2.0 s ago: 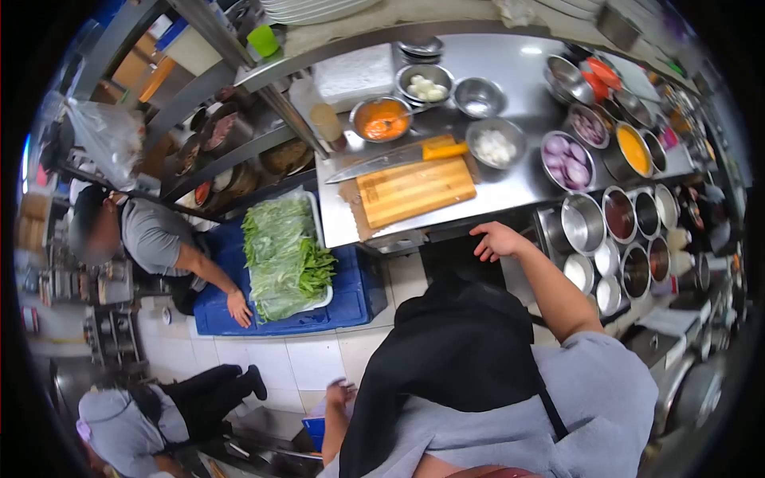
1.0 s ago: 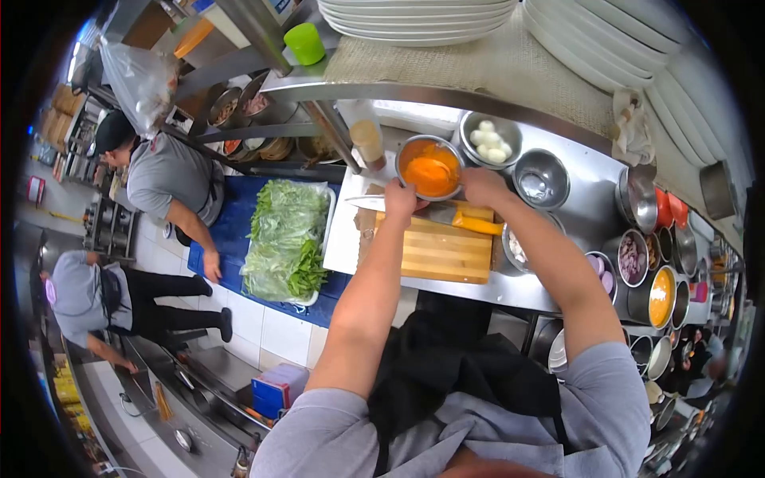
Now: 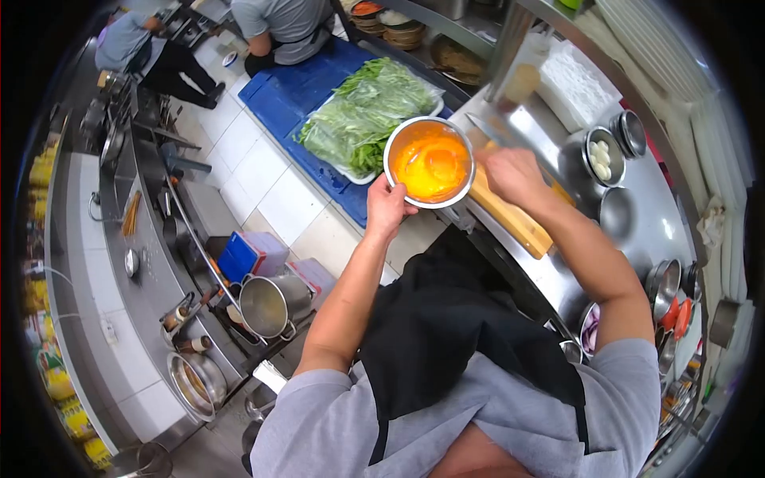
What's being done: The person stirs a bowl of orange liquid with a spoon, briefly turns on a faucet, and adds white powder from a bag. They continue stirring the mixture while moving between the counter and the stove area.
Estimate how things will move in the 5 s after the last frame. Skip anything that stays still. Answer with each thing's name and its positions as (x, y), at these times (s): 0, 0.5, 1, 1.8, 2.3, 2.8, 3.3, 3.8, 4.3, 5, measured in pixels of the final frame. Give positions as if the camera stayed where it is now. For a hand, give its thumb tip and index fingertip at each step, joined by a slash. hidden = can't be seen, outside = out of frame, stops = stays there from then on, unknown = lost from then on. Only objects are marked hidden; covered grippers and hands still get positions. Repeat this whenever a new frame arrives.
steel bowl of orange mixture: (429, 163) (332, 212) (290, 240) (287, 231) (301, 224) (303, 224) (291, 227) (282, 230) (289, 229) (291, 223)
metal spoon: (459, 157) (317, 233) (249, 245) (286, 236) (305, 234) (310, 235) (284, 226) (270, 214) (240, 239) (285, 223)
left hand: (402, 184)/(406, 175) (307, 243)/(308, 234) (269, 276)/(258, 256) (282, 266)/(266, 244) (301, 258)/(282, 236) (302, 258)/(284, 235) (288, 266)/(268, 243) (281, 272)/(258, 247) (284, 272)/(263, 249) (286, 264)/(263, 243)
right hand: (492, 172)/(477, 162) (347, 231)/(345, 226) (271, 234)/(268, 233) (309, 229)/(306, 227) (327, 219)/(323, 220) (337, 221)/(327, 221) (315, 212)/(297, 213) (309, 208)/(293, 204) (278, 226)/(264, 224) (304, 216)/(300, 213)

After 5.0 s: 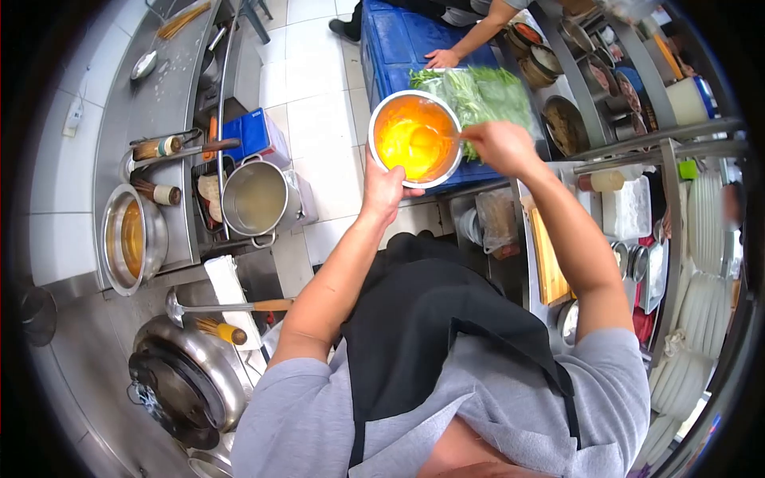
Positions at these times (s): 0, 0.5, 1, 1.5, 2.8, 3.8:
steel bowl of orange mixture: (415, 139) (401, 134) (389, 128) (342, 127) (297, 14) outside
metal spoon: (445, 136) (433, 121) (418, 114) (367, 109) (322, 3) outside
left hand: (401, 170)/(385, 134) (388, 163)/(373, 131) (375, 158)/(359, 127) (329, 160)/(311, 129) (292, 28)/(282, 20) outside
right hand: (470, 147)/(458, 141) (460, 140)/(444, 135) (447, 129)/(430, 125) (404, 120)/(384, 117) outside outside

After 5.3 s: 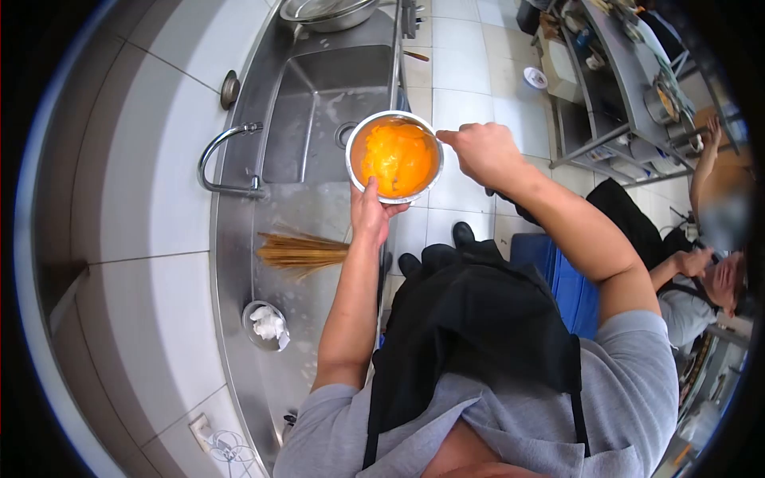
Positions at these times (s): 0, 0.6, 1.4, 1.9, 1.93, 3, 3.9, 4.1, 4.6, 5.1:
steel bowl of orange mixture: (394, 157) (326, 234) (296, 280) (304, 249) (303, 249) hidden (297, 269) (297, 270) (300, 271) (299, 245)
metal spoon: (423, 135) (364, 215) (330, 262) (336, 231) (334, 230) hidden (325, 250) (325, 252) (327, 252) (325, 226)
left hand: (372, 176)/(369, 166) (316, 263)/(311, 253) (292, 312)/(287, 301) (298, 282)/(294, 272) (298, 282)/(293, 271) unknown
right hand: (459, 151)/(453, 147) (299, 132)/(295, 129) (253, 164)/(256, 166) (256, 165)/(263, 167) (255, 168)/(262, 171) (249, 170)/(250, 171) (250, 172)/(252, 173) (250, 172)/(252, 172) (251, 172)/(252, 173) (292, 162)/(305, 161)

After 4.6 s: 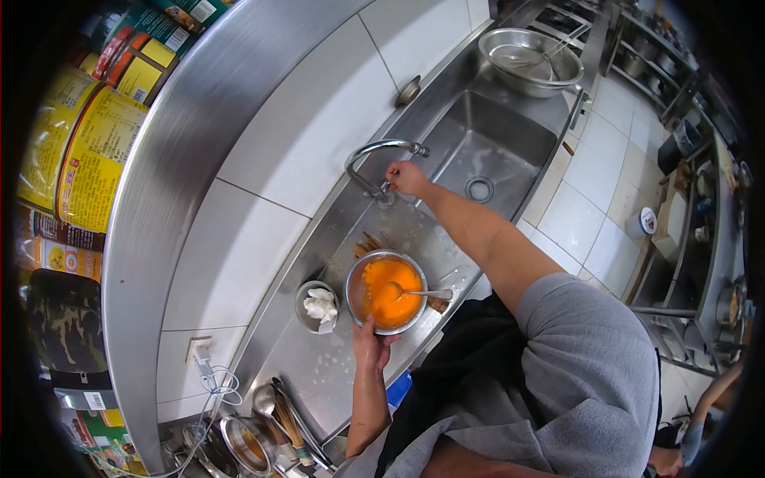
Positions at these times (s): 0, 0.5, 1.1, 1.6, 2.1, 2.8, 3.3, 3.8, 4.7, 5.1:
steel bowl of orange mixture: (386, 293) (398, 272) (452, 218) (456, 219) (422, 169) (463, 206) (481, 216) (468, 212) (448, 203) (426, 227)
metal spoon: (418, 293) (430, 271) (468, 216) (471, 190) (447, 164) (480, 199) (496, 206) (480, 209) (454, 182) (439, 233)
left hand: (369, 315)/(367, 302) (386, 294)/(381, 283) (444, 242)/(429, 224) (448, 239)/(436, 224) (420, 190)/(406, 177) (454, 227)/(442, 208) (469, 237)/(461, 216) (457, 235)/(446, 214) (437, 224)/(424, 209) (422, 253)/(409, 238)
right hand: (388, 177)/(388, 178) (431, 196)/(442, 201) (491, 223)/(485, 220) (494, 213)/(490, 210) (464, 169)/(457, 165) (502, 196)/(496, 195) (519, 216)/(514, 214) (503, 200)/(500, 198) (474, 177)/(474, 174) (467, 222)/(462, 222)

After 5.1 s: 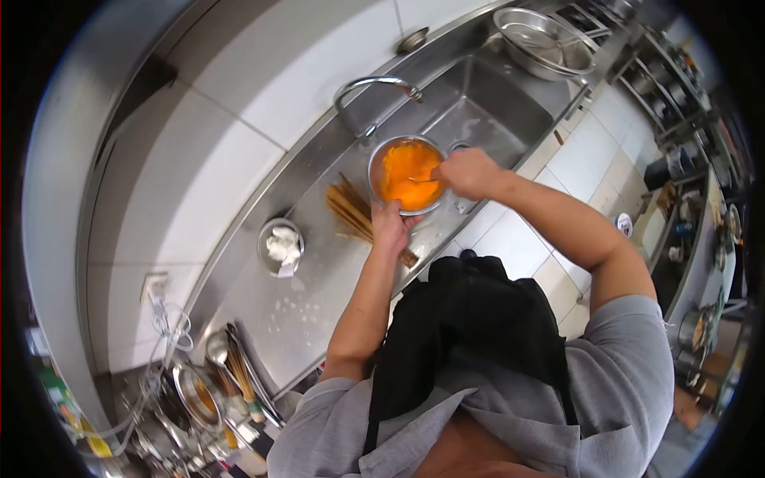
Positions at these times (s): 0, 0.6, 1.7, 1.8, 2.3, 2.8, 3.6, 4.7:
steel bowl of orange mixture: (408, 174) (366, 243) (345, 414) (347, 420) (363, 473) outside outside outside
metal spoon: (422, 180) (391, 209) (338, 387) (339, 395) (358, 466) outside outside outside
chrome faucet handle: (369, 130) (369, 130) (369, 139) (362, 166) (372, 451) hidden hidden hidden
left hand: (400, 200)/(388, 184) (372, 277)/(352, 262) (368, 429)/(348, 428) (371, 434)/(352, 434) (383, 477)/outside outside outside outside
right hand: (454, 174)/(448, 174) (414, 142)/(404, 142) (384, 134)/(380, 130) (377, 170)/(374, 167) (352, 463)/(344, 459) outside outside outside

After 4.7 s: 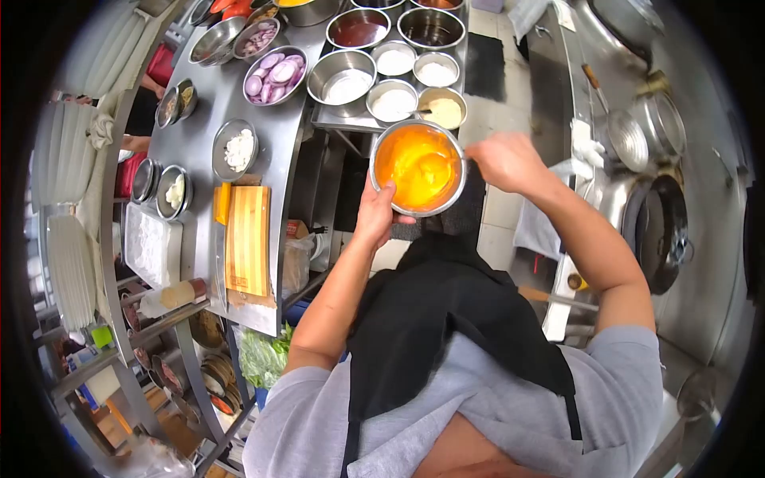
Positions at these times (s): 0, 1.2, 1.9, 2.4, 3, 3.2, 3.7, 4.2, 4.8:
steel bowl of orange mixture: (417, 167) (424, 55) (620, 148) (650, 144) (669, 162) (672, 178) (624, 305) (463, 433) (419, 461)
metal spoon: (449, 157) (444, 72) (647, 165) (661, 163) (687, 192) (688, 209) (622, 342) (451, 441) (418, 464)
left hand: (391, 180)/(386, 162) (399, 58)/(402, 49) (607, 130)/(605, 122) (642, 132)/(642, 123) (662, 144)/(662, 146) (667, 158)/(666, 160) (628, 281)/(633, 287) (480, 420)/(481, 427) (439, 454)/(435, 460)
right hand: (482, 170)/(470, 165) (495, 90)/(490, 85) (653, 187)/(649, 184) (666, 183)/(662, 187) (693, 214)/(691, 218) (692, 232)/(689, 236) (605, 350)/(607, 342) (424, 443)/(433, 441) (391, 465)/(397, 462)

